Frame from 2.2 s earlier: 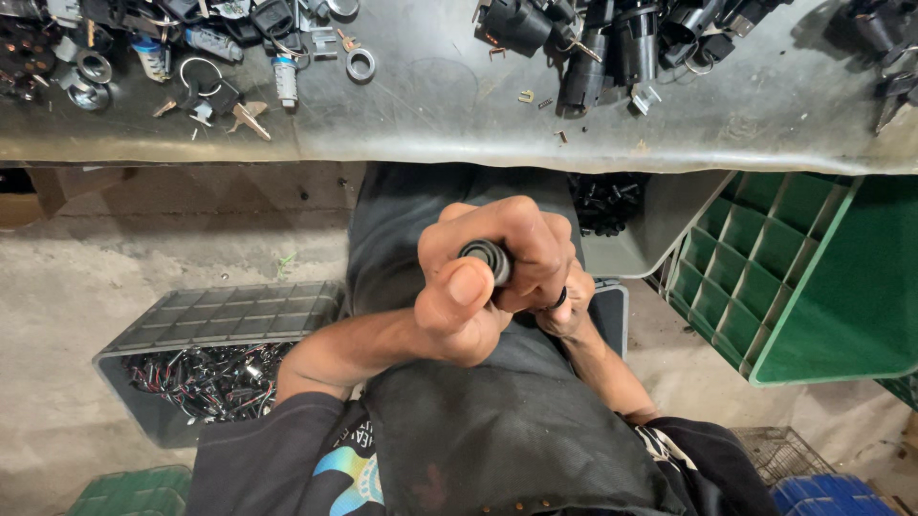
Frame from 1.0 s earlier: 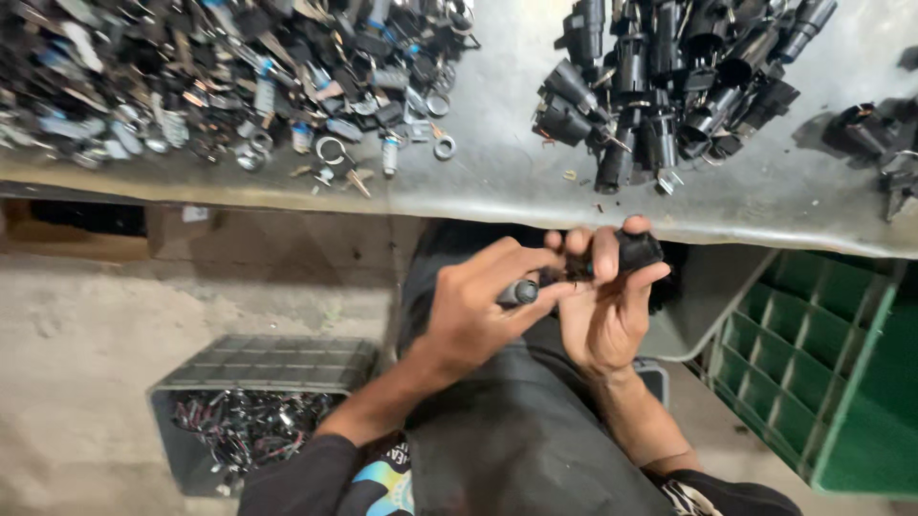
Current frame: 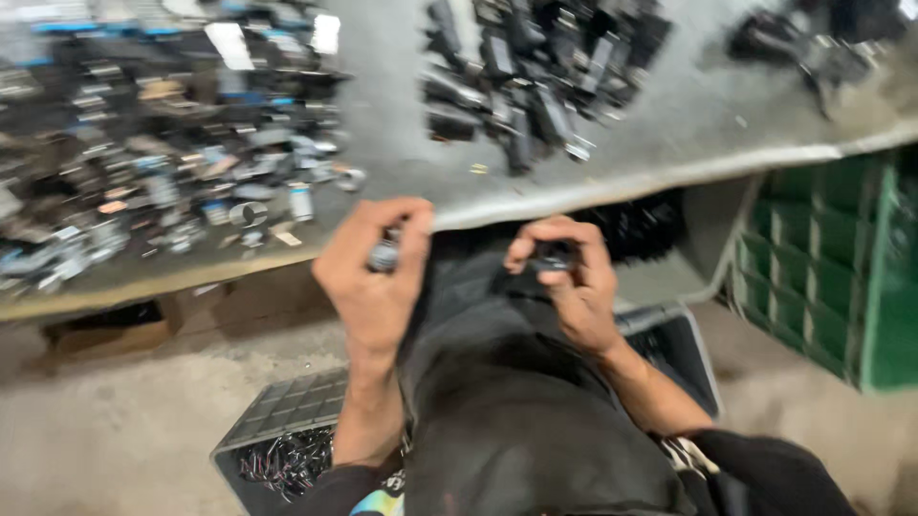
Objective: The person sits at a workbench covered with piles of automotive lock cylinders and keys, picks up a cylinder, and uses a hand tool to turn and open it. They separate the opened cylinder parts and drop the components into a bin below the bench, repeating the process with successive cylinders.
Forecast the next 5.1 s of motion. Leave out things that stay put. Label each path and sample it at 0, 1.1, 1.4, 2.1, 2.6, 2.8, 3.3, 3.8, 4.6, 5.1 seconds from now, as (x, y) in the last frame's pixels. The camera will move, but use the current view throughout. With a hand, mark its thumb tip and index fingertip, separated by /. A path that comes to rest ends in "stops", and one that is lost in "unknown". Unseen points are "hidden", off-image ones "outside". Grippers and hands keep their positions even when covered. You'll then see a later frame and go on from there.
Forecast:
grey-handled screwdriver: (384, 254) (452, 238) (417, 305) (396, 326) (420, 299) (408, 318) (395, 309) (427, 332) (433, 324) (263, 368)
black lock housing: (514, 143) (501, 212) (554, 279) (521, 299) (530, 303) (536, 306) (541, 325) (556, 332) (544, 305) (537, 289)
left hand: (419, 211)/(411, 205) (489, 212)/(491, 193) (476, 278)/(469, 263) (342, 354)/(443, 334) (376, 312)/(458, 311) (370, 325)/(458, 328) (413, 314)/(440, 328) (384, 355)/(459, 355) (350, 371)/(440, 368) (269, 388)/(336, 351)
right hand: (547, 276)/(543, 233) (515, 250)/(564, 204) (512, 304)/(531, 250) (499, 307)/(495, 275) (507, 316)/(509, 286) (525, 319)/(521, 285) (529, 350)/(528, 315) (550, 319)/(531, 342) (535, 292)/(555, 297) (539, 311)/(523, 253)

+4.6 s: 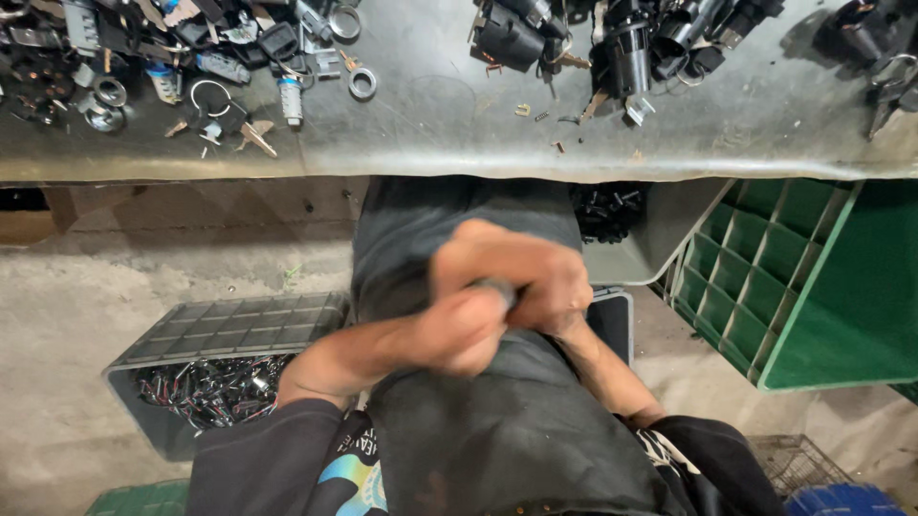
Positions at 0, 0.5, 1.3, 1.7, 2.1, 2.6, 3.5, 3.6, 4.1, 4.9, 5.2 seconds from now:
grey-handled screwdriver: (495, 295) (257, 322) (328, 204) (473, 222) (502, 249) (443, 7) (480, 225) (465, 216) (490, 215) (497, 203) (459, 220)
black lock housing: (552, 277) (546, 259) outside (601, 216) hidden hidden hidden hidden hidden hidden hidden
black lock housing with blue cap: (508, 37) (508, 37) (508, 37) (508, 37) (508, 37) (516, 41) (565, 212) (556, 211) (571, 209) hidden hidden
left hand: (404, 351)/(475, 344) (274, 357)/(353, 309) (382, 179)/(380, 202) (522, 219)/(501, 222) (552, 226)/(532, 226) (505, 65)/outside (542, 225)/(538, 166) (534, 214)/(529, 158) (539, 220)/(543, 180) (547, 197)/(544, 177) (509, 208)/(504, 191)
right hand: (512, 256)/(529, 263) (549, 283)/(534, 216) (622, 24)/outside (584, 220)/(603, 185) (635, 193)/(697, 175) (622, 207)/(653, 195) (559, 232)/(545, 154) (533, 223)/(557, 158) (531, 223)/(570, 177) (625, 280)/(640, 267) (596, 112)/(672, 66)

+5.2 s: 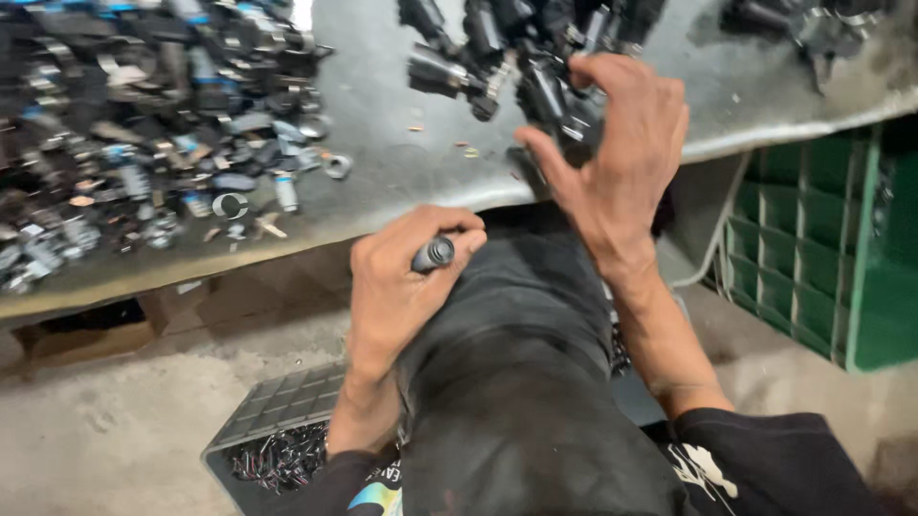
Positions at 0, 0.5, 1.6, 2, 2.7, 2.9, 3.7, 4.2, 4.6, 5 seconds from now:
grey-handled screwdriver: (433, 255) (359, 254) (332, 352) (374, 309) (362, 314) (366, 297) (389, 282) (375, 287) (416, 279) (423, 263)
black lock housing: (545, 93) (547, 232) (508, 275) (503, 284) (509, 292) (513, 290) (531, 298) (550, 303) (551, 307) (553, 311)
left hand: (475, 236)/(466, 222) (417, 235)/(423, 236) (283, 403)/(400, 344) (337, 347)/(432, 307) (319, 338)/(416, 322) (317, 321)/(418, 313) (365, 300)/(442, 295) (363, 318)/(445, 285) (403, 316)/(475, 274) (405, 292)/(475, 271)
right hand: (533, 138)/(580, 86) (528, 265)/(543, 207) (498, 297)/(482, 253) (500, 296)/(481, 270) (503, 298)/(487, 281) (509, 295)/(496, 281) (514, 307)/(507, 277) (548, 327)/(523, 288) (553, 333)/(522, 290) (565, 328)/(528, 289)

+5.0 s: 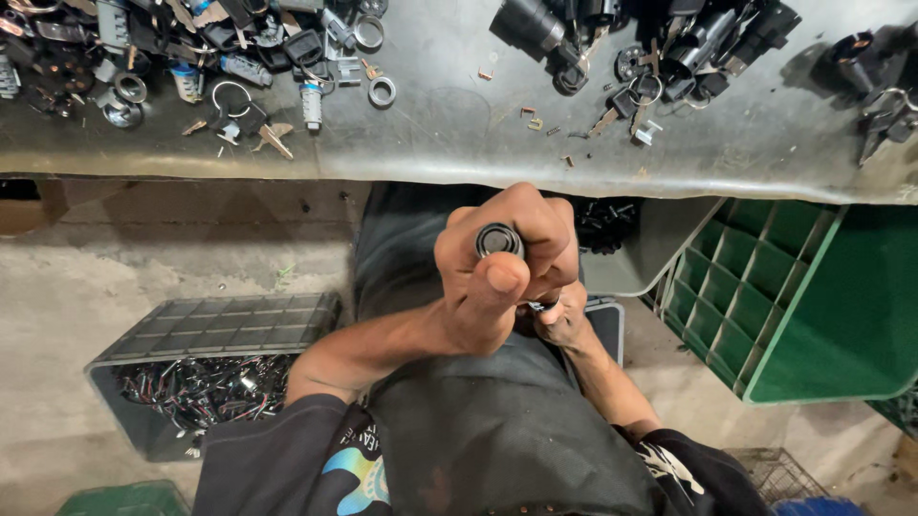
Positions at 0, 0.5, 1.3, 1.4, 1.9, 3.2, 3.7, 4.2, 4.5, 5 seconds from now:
grey-handled screwdriver: (499, 244) (541, 226) (491, 250) (495, 242) (457, 273) (550, 255) (547, 280) (558, 275) (559, 220) (498, 247)
left hand: (495, 278)/(539, 263) (556, 228)/(552, 265) (480, 279)/(519, 279) (491, 257)/(523, 276) (447, 307)/(514, 289) (588, 277)/(567, 281) (590, 311)/(575, 296) (604, 293)/(584, 294) (586, 230)/(548, 278) (513, 270)/(531, 293)
right hand: (553, 325)/(518, 276) (505, 306)/(498, 275) (537, 330)/(523, 293) (537, 328)/(524, 292) (551, 316)/(543, 276) (521, 322)/(513, 275) (515, 324)/(508, 278) (512, 326)/(506, 282) (491, 329)/(484, 288) (510, 328)/(506, 286)

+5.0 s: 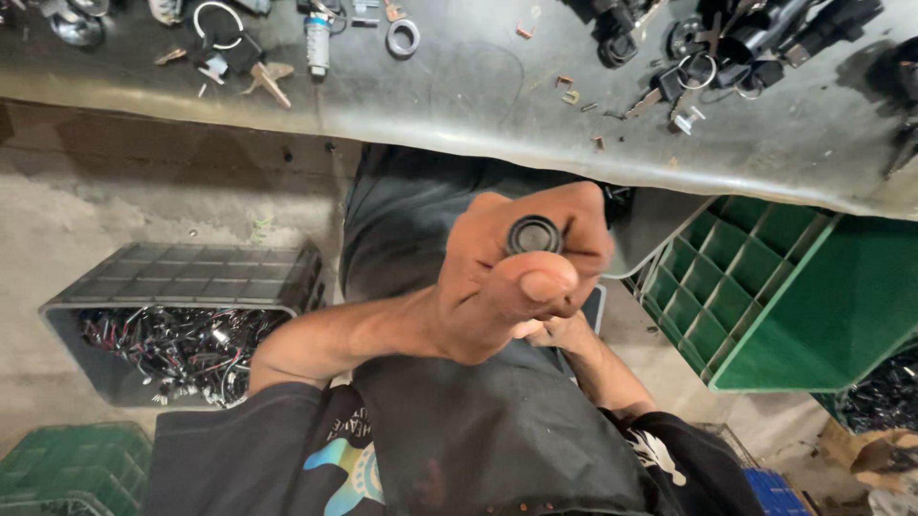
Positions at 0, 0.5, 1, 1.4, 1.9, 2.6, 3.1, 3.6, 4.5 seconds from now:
grey-handled screwdriver: (534, 238) (569, 240) (376, 252) (454, 243) (514, 289) (551, 275) (552, 239) (529, 247) (538, 260)
black lock housing: hidden hidden (554, 270) (572, 267) (634, 240) (636, 211) (635, 203) (628, 207) (619, 194)
lock core with key: hidden hidden hidden hidden (579, 250) (577, 228) (583, 221) (566, 226) (565, 219)
left hand: (561, 272)/(557, 289) (589, 281)/(574, 294) (503, 264)/(469, 275) (522, 237)/(500, 236) (568, 274)/(554, 252) (573, 246)/(570, 228) (592, 234)/(574, 215) (578, 235)/(563, 217) (565, 233)/(558, 209)
right hand: (504, 308)/(504, 264) (507, 306)/(508, 265) (534, 298)/(532, 245) (572, 298)/(577, 266) (675, 273)/(647, 238) (688, 232)/(642, 215) (686, 216)/(639, 205) (678, 231)/(635, 213) (674, 200)/(625, 200)

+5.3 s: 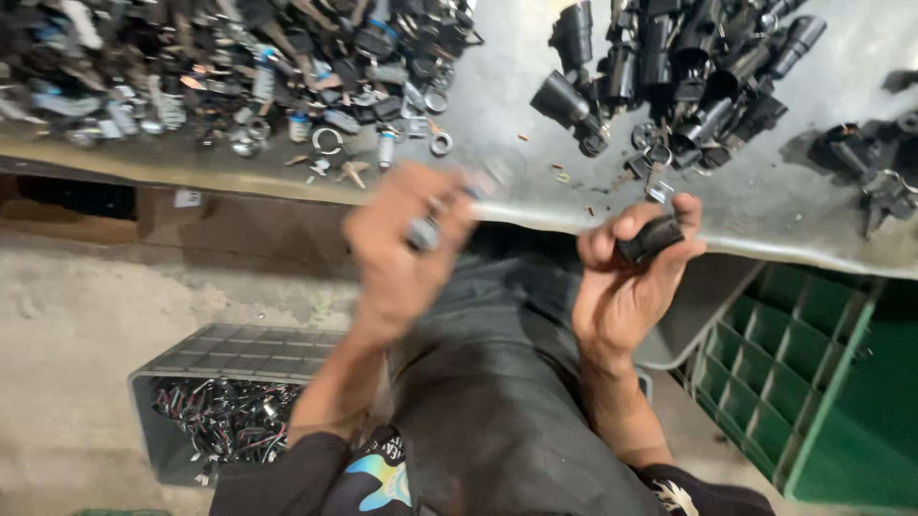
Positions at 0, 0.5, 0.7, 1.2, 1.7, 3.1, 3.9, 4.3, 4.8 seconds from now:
grey-handled screwdriver: (422, 234) (307, 160) (543, 283) (551, 276) (519, 265) (588, 212) (297, 3) (400, 197) (555, 249)
black lock housing: (650, 239) (616, 271) (614, 289) hidden hidden hidden hidden hidden hidden
bunch of black-headed keys on ring: (648, 155) (648, 155) (648, 155) (648, 155) (661, 197) (615, 204) outside hidden hidden
black lock housing: (561, 99) (561, 99) (561, 99) (561, 99) (561, 99) (561, 99) (561, 99) (562, 91) (655, 67)
left hand: (465, 200)/(457, 187) (366, 92)/(364, 98) (574, 264)/(577, 260) (589, 262)/(595, 252) (560, 244)/(559, 234) (573, 224)/(594, 173) (325, 26)/outside (421, 190)/(409, 161) (581, 253)/(579, 224)
right hand: (696, 249)/(669, 206) (599, 284)/(612, 244) (598, 306)/(621, 276) (679, 290)/(705, 290) (619, 198)/(638, 172) (608, 221)/(616, 179) (359, 5)/outside (541, 106)/(562, 41) (634, 71)/(654, 37)

